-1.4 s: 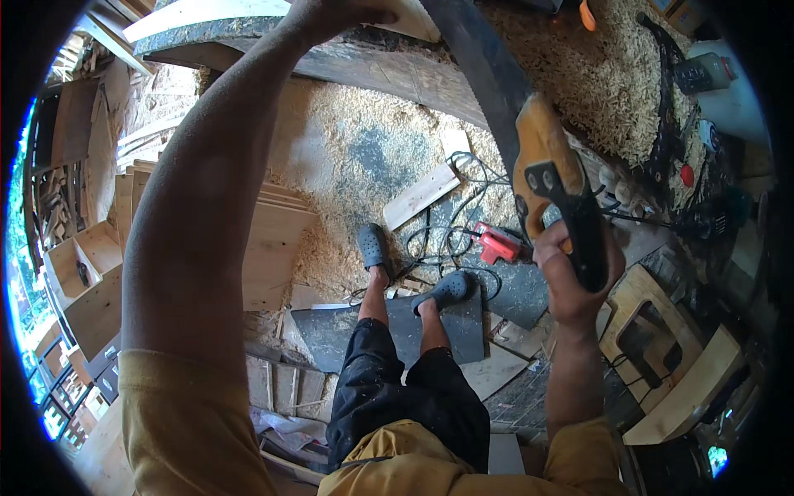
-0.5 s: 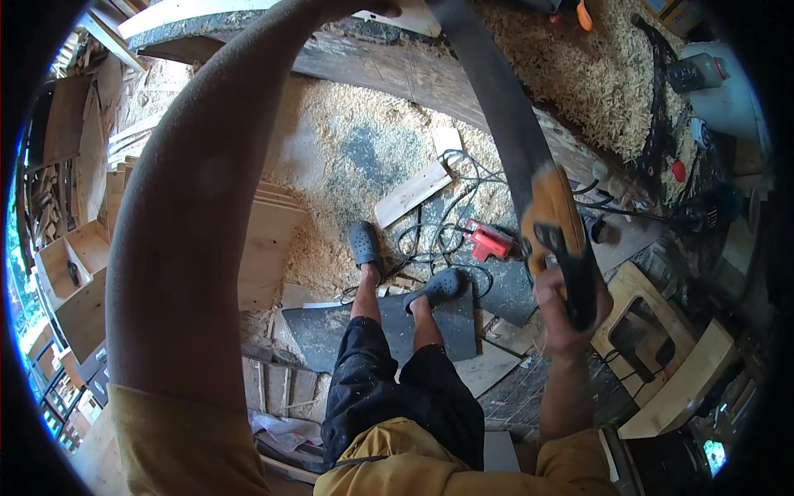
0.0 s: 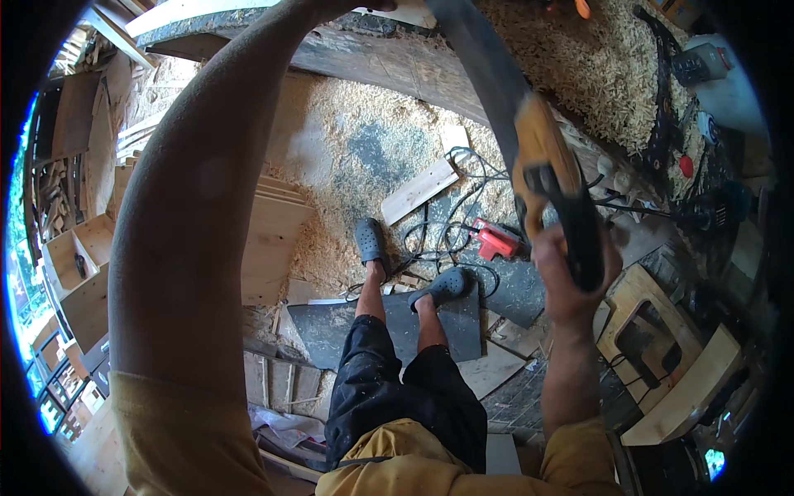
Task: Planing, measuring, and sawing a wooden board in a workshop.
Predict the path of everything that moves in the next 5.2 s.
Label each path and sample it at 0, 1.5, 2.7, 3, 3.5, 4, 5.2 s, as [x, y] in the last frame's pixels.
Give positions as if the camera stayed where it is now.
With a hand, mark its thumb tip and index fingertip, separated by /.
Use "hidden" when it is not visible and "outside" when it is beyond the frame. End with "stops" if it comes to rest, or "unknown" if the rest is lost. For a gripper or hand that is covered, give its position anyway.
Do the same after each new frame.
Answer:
hand saw with yellow and black handle: [515, 109] [510, 83] [536, 192] [490, 57] [503, 74] [489, 44] [536, 187]
right hand: [547, 263]/[564, 238] [560, 251]/[569, 208] [558, 300]/[572, 263] [535, 196]/[542, 157] [546, 216]/[556, 169] [541, 194]/[546, 150] [556, 314]/[573, 273]

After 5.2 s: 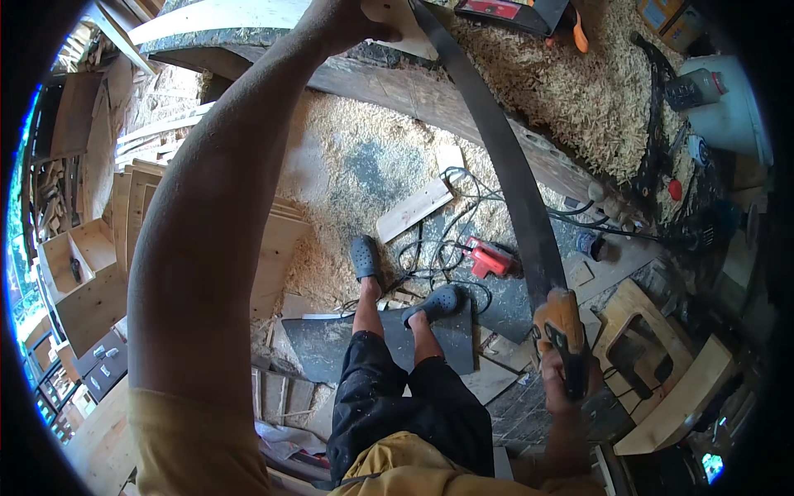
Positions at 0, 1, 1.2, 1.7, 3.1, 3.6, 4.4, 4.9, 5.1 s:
hand saw with yellow and black handle: [528, 217] [533, 226] [496, 112] [491, 107] [522, 250] [524, 246] [517, 225] [522, 243] [489, 125]
left hand: [392, 31]/outside [388, 31]/outside [395, 33]/outside [393, 32]/outside [402, 44]/outside [398, 44]/[374, 0] [398, 43]/outside [392, 38]/outside [392, 39]/outside
right hand: [545, 335]/[561, 297] [559, 308]/[561, 269] [523, 238]/[531, 187] [526, 256]/[536, 220] [532, 334]/[545, 295] [534, 344]/[556, 298] [533, 314]/[540, 280] [550, 331]/[555, 293] [525, 271]/[530, 225]

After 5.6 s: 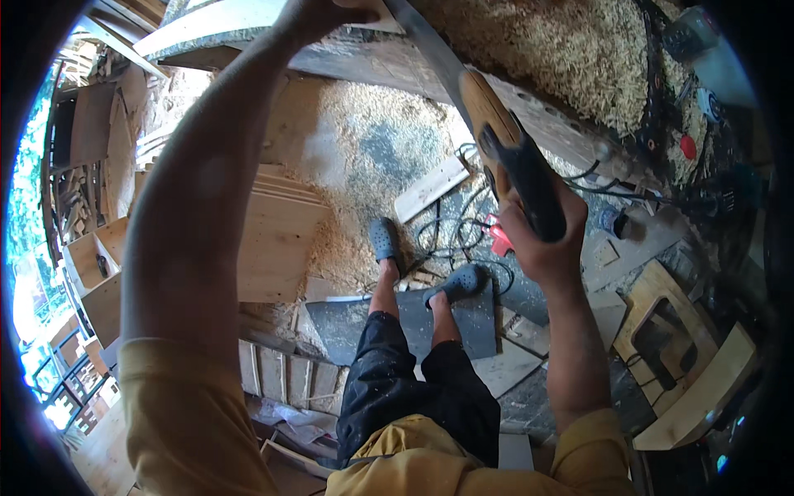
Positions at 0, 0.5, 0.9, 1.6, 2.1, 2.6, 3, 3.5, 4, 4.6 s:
hand saw with yellow and black handle: [471, 89] [492, 135] [471, 84] [509, 175] [487, 124] [468, 115] [451, 101] [493, 177] [523, 204] [516, 184]
left hand: [372, 16]/outside [372, 13]/outside [372, 16]/outside [369, 17]/outside [374, 14]/outside [369, 15]/outside [363, 18]/outside [345, 10]/outside [360, 19]/outside [373, 27]/outside
right hand: [523, 235]/[526, 195] [523, 251]/[532, 217] [521, 233]/[525, 207] [531, 268]/[544, 219] [521, 246]/[528, 208] [509, 248]/[518, 204] [494, 228]/[507, 171] [534, 313]/[550, 252] [556, 322]/[572, 271] [550, 319]/[567, 267]

